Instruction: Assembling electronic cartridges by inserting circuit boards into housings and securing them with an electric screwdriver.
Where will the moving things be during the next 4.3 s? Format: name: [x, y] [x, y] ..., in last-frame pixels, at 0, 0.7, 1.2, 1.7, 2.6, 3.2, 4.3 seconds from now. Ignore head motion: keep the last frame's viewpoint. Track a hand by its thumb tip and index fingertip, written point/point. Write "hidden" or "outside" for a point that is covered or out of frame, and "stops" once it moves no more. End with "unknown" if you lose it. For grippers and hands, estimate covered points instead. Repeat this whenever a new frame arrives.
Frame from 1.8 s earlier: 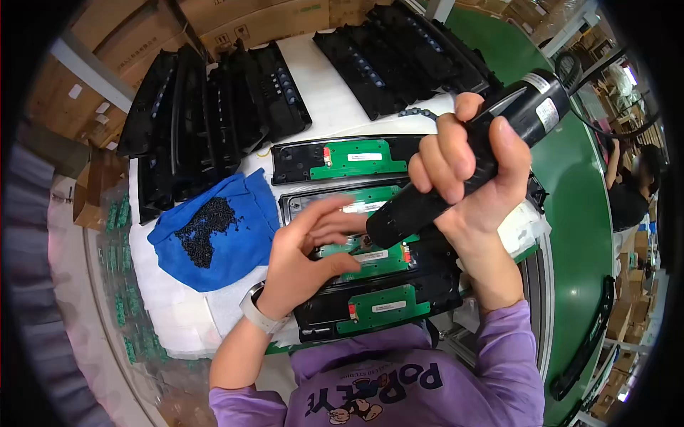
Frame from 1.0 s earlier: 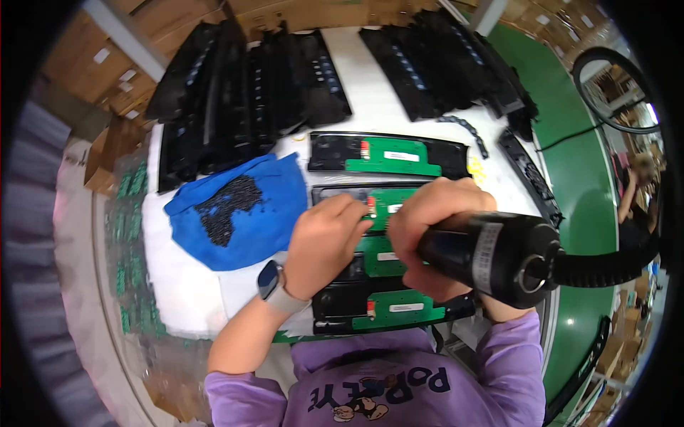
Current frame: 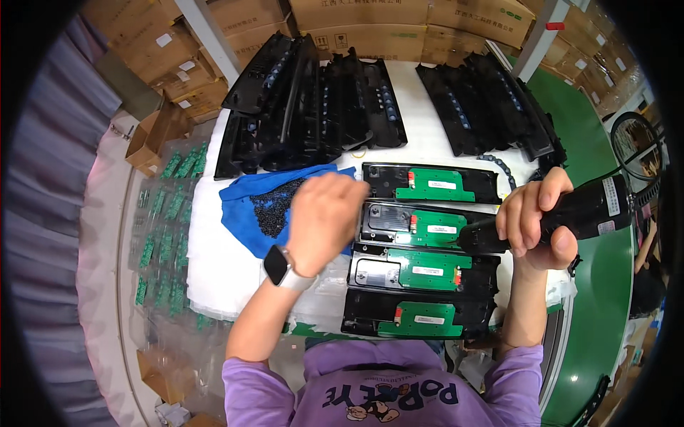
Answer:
black electric screwdriver: [547, 218] [540, 211] [571, 217] [555, 216] [547, 220] [541, 195] [546, 217]
left hand: [353, 201]/[356, 193] [296, 183]/[304, 182] [405, 209]/[411, 214] [410, 232]/[415, 236] [415, 243]/[418, 246] [392, 214]/[403, 220] [415, 247]/[421, 244]
right hand: [564, 238]/[548, 199] [543, 233]/[526, 194] [596, 236]/[576, 190] [596, 227]/[574, 184] [583, 234]/[552, 190] [506, 204]/[505, 180] [577, 211]/[560, 182]

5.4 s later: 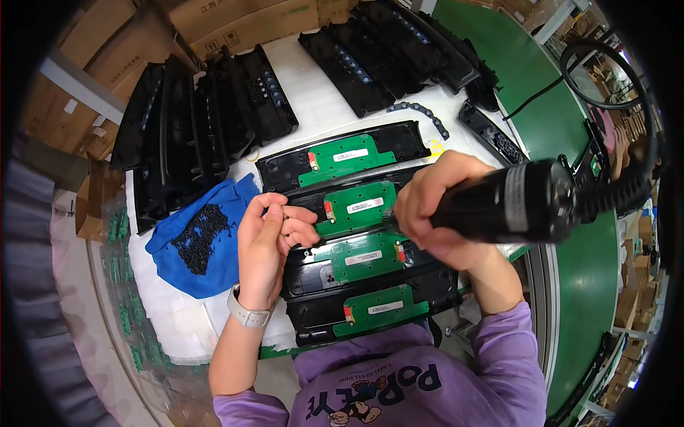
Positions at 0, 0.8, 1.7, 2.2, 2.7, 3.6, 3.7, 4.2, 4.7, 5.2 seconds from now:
black electric screwdriver: [486, 206] [507, 194] [491, 185] [517, 161] [513, 164] [488, 151] [487, 127] [394, 95] [389, 108] [353, 176]
left hand: [275, 201]/[287, 201] [306, 223]/[307, 215] [336, 239]/[345, 238] [263, 197]/[274, 193] [257, 194]/[275, 204] [270, 195]/[285, 209] [274, 200]/[289, 212] [294, 214]/[308, 221] [279, 204]/[297, 211] [264, 195]/[278, 192]
right hand: [412, 240]/[424, 203] [554, 208]/[519, 158] [544, 177]/[497, 142] [515, 172]/[485, 143] [490, 177]/[475, 142] [422, 181]/[430, 147] [440, 160]/[416, 116] [418, 97]/[345, 73] [365, 113]/[331, 100] [286, 237]/[288, 192]

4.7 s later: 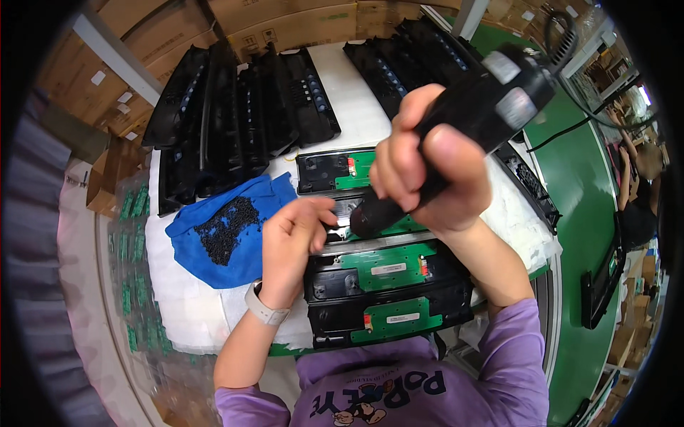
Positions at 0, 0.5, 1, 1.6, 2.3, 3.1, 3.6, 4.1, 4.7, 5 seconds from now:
black electric screwdriver: [454, 136] [411, 190] [380, 221] [479, 151] [453, 139] [453, 125] [430, 127] [402, 147] [464, 149] [462, 151]
left hand: [317, 205]/[332, 215] [301, 195]/[314, 194] [311, 203]/[318, 200] [331, 217]/[337, 207] [345, 237]/[346, 225] [311, 198]/[319, 199] [321, 206]/[320, 201] [319, 201]/[326, 213] [339, 225]/[339, 223] [347, 229]/[347, 227]
right hand: [437, 138]/[401, 118] [340, 238]/[345, 196] [328, 273]/[321, 237] [515, 143]/[473, 106] [465, 97]/[430, 92] [427, 111]/[406, 102] [381, 145]/[383, 124] [344, 188]/[357, 166] [505, 107]/[460, 93] [505, 108]/[460, 93]

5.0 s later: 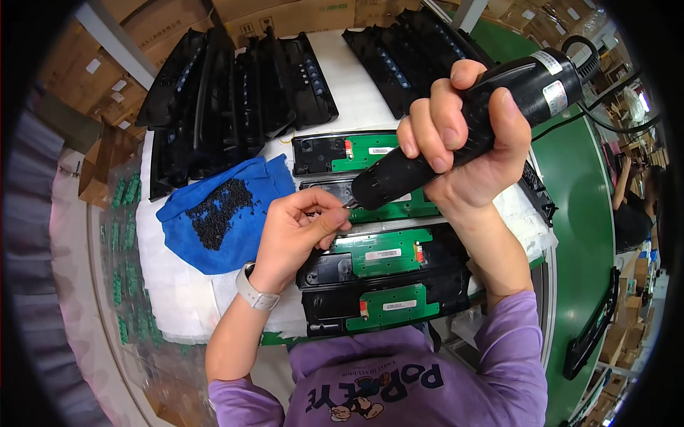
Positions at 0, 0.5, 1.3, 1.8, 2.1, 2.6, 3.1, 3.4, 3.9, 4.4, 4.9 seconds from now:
black electric screwdriver: [468, 128] [467, 133] [421, 150] [415, 185] [481, 142] [504, 142] [492, 140] [486, 141] [491, 160] [470, 160] [516, 183]
left hand: [345, 212]/[345, 210] [341, 209]/[342, 207] [315, 193]/[327, 189] [317, 190]/[328, 189] [331, 199]/[336, 200] [342, 210]/[344, 200] [356, 228]/[354, 217] [358, 226]/[355, 210] [320, 189]/[332, 188] [333, 197]/[340, 199] [360, 219]/[361, 227]
right hand: [510, 89]/[466, 71] [509, 88]/[469, 77] [368, 210]/[365, 173] [359, 247]/[365, 209] [500, 167]/[444, 130] [556, 135]/[502, 94] [524, 126]/[468, 97] [511, 111]/[473, 94] [437, 193]/[432, 162] [405, 203]/[417, 177] [555, 164]/[530, 134]

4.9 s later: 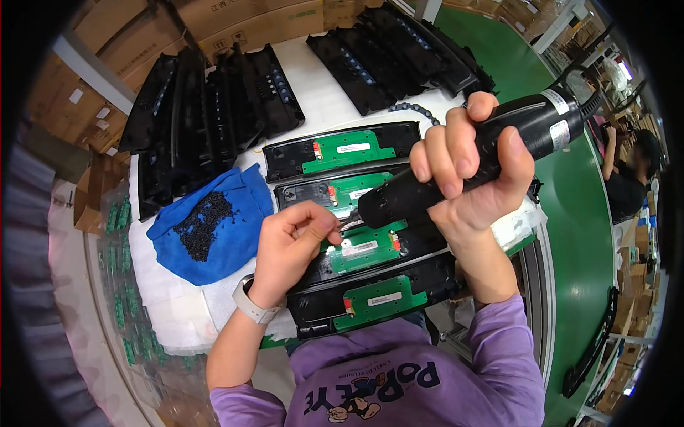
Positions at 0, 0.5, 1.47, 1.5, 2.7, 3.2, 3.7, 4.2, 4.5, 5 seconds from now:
black electric screwdriver: [472, 157] [468, 158] [461, 157] [461, 158] [475, 164] [464, 169] [413, 179] [384, 205] [456, 169] [466, 167]
left hand: [331, 216]/[334, 224] [343, 235]/[338, 230] [292, 210]/[284, 193] [292, 208]/[286, 193] [341, 232]/[340, 232] [335, 223]/[341, 232] [295, 197]/[309, 193] [307, 202]/[310, 201] [317, 207]/[318, 204] [337, 228]/[336, 228]
right hand: [513, 130]/[479, 104] [497, 126]/[467, 106] [401, 204]/[402, 166] [400, 205]/[401, 167] [522, 134]/[488, 107] [511, 139]/[478, 110] [342, 231]/[345, 186] [320, 254]/[324, 228] [464, 181]/[423, 145] [516, 140]/[477, 113]

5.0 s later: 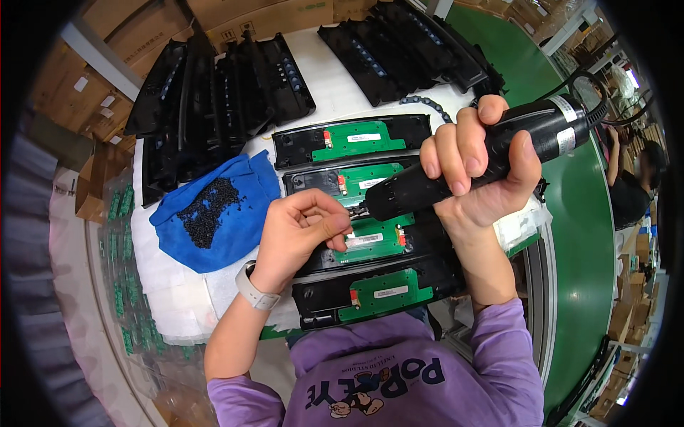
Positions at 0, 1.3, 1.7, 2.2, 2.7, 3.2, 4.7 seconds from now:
black electric screwdriver: [479, 157] [453, 233] [440, 235] [488, 206] [493, 182] [500, 170] [486, 143]
left hand: [345, 216]/[344, 216] [319, 189]/[331, 188] [321, 201]/[329, 185] [318, 188]/[362, 195] [347, 216]/[361, 213] [354, 228]/[350, 225] [348, 232]/[348, 210]
right hand: [528, 132]/[492, 104] [382, 288]/[389, 256] [370, 280]/[382, 254] [523, 261]/[483, 187] [556, 187]/[514, 139] [558, 163]/[520, 124] [428, 176]/[437, 157]

